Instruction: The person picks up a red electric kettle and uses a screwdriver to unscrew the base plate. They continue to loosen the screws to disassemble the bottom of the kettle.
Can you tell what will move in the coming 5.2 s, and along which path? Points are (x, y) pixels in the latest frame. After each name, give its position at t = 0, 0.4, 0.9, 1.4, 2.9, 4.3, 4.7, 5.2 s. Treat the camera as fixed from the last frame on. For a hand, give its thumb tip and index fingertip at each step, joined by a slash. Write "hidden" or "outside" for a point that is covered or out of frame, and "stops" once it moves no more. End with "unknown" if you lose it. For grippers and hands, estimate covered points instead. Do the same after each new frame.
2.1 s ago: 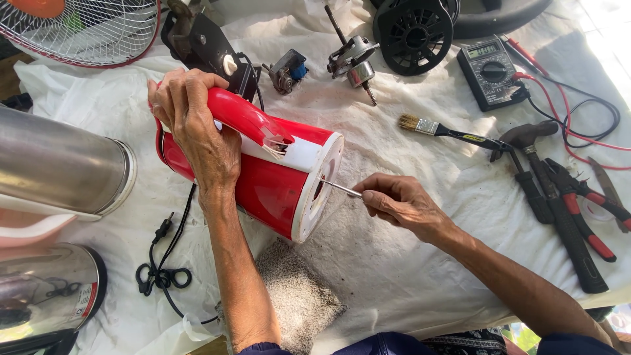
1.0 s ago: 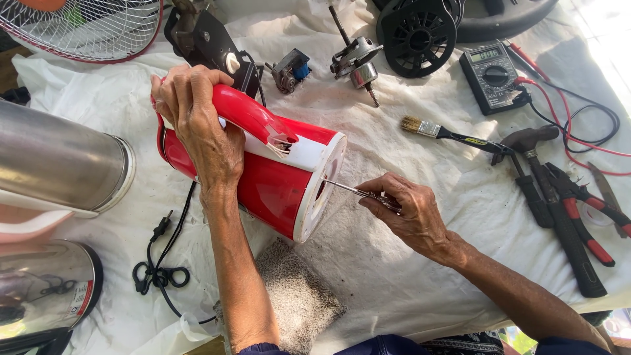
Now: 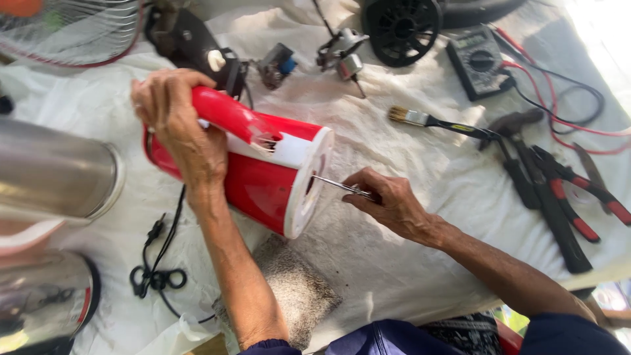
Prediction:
screwdriver: (352, 189) (350, 186) (349, 190) (350, 188) (342, 164) (387, 139) (363, 180) (354, 183)
left hand: (216, 94)/(207, 83) (210, 94)/(206, 88) (223, 85)/(206, 92) (214, 94)/(206, 90) (227, 88)/(208, 88) (228, 89)/(209, 87) (224, 88)/(209, 88) (208, 110)/(209, 83)
right hand: (345, 200)/(346, 187) (352, 190)/(344, 181) (347, 202)/(345, 191) (347, 193)/(344, 184) (314, 178)/(321, 173) (380, 153)/(385, 145) (358, 182)/(353, 182) (352, 188)/(343, 181)

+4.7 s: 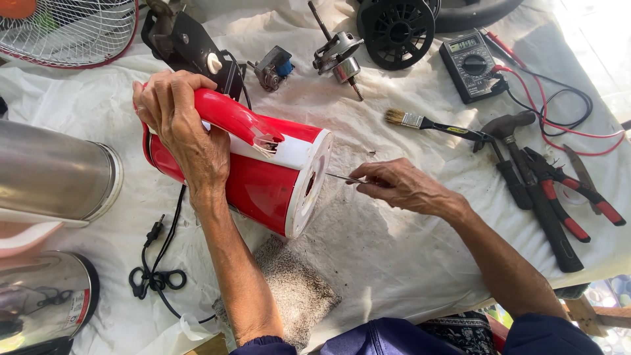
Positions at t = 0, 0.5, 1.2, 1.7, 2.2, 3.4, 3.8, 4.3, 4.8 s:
screwdriver: (361, 181) (352, 185) (349, 190) (341, 215) stops
left hand: (224, 91)/(209, 92) (208, 114)/(210, 87) (210, 112)/(210, 88) (212, 112)/(211, 87) (210, 116)/(209, 88) (210, 114)/(210, 88) (212, 112)/(210, 86) (211, 119)/(210, 88) (213, 114)/(210, 88)
right hand: (356, 184)/(350, 183) (349, 190)/(341, 183) (344, 191)/(335, 195) (338, 219)/(334, 226) (340, 215)/(336, 222) (341, 212)/(336, 219) stops

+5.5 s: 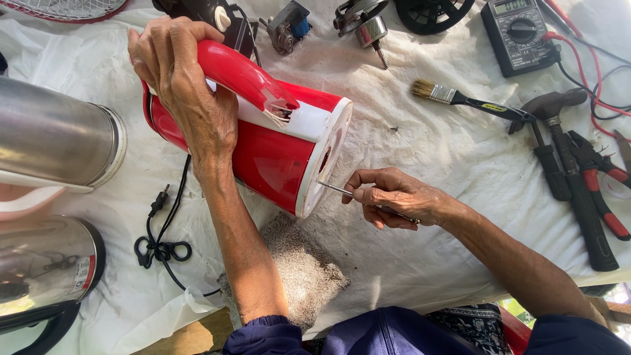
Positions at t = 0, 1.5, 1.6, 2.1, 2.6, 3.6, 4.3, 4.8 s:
right hand: (353, 192)/(347, 205) (353, 192)/(338, 206) (351, 196)/(338, 208) (347, 202)/(337, 207) (351, 199)/(342, 190) (354, 194)/(343, 193) (347, 201)/(349, 201) (350, 202)/(349, 202)

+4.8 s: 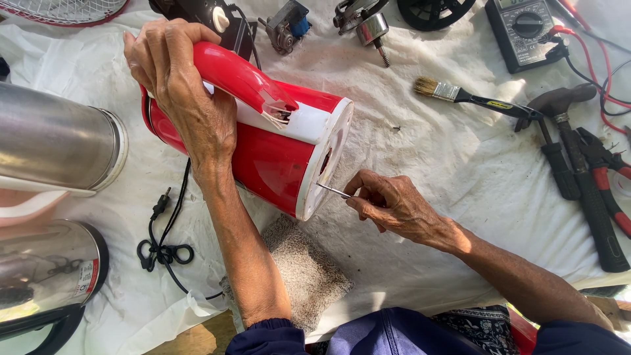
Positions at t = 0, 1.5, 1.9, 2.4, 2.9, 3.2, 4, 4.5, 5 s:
screwdriver: (355, 199) (354, 199) (354, 198) (353, 199) (353, 199) (353, 199) (354, 198) (369, 165) (373, 165)
left hand: (217, 78)/(210, 42) (219, 72)/(209, 41) (217, 81)/(209, 44) (216, 73)/(210, 40) (215, 84)/(210, 42) (216, 81)/(210, 43) (215, 77)/(209, 39) (213, 68)/(212, 42) (225, 64)/(217, 45)
right hand: (353, 204)/(351, 204) (351, 203)/(351, 205) (352, 203)/(350, 204) (350, 203)/(351, 203) (351, 202)/(349, 204) (352, 202)/(350, 204) (351, 201)/(351, 205) (364, 166)/(363, 159) (367, 167)/(366, 163)

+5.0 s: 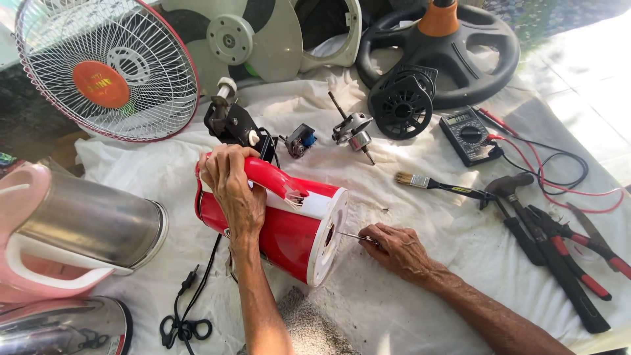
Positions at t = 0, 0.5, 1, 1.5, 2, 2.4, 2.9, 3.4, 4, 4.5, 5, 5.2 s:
left hand: (258, 169)/(255, 160) (256, 173)/(253, 157) (256, 176)/(254, 158) (259, 169)/(255, 157) (255, 175)/(256, 157) (253, 186)/(253, 157) stops

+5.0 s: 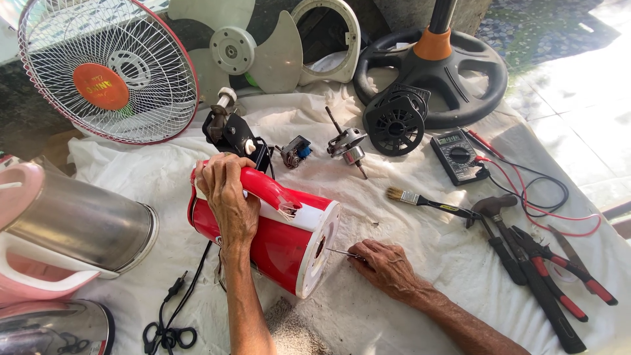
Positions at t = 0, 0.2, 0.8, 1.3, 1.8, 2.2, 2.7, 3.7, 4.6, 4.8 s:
left hand: (245, 195)/(249, 168) (245, 195)/(249, 167) (247, 195)/(250, 167) (248, 194)/(250, 166) (248, 194)/(251, 166) (248, 181)/(250, 165) (251, 183)/(253, 167) (261, 164)/(254, 164) (247, 178)/(250, 162) (248, 176)/(250, 161)
right hand: (351, 257)/(353, 256) (351, 256)/(353, 255) (351, 256)/(353, 255) (351, 256)/(352, 255) (352, 258)/(352, 246) (354, 258)/(344, 246) (349, 259)/(347, 256) (349, 251)/(349, 248) stops

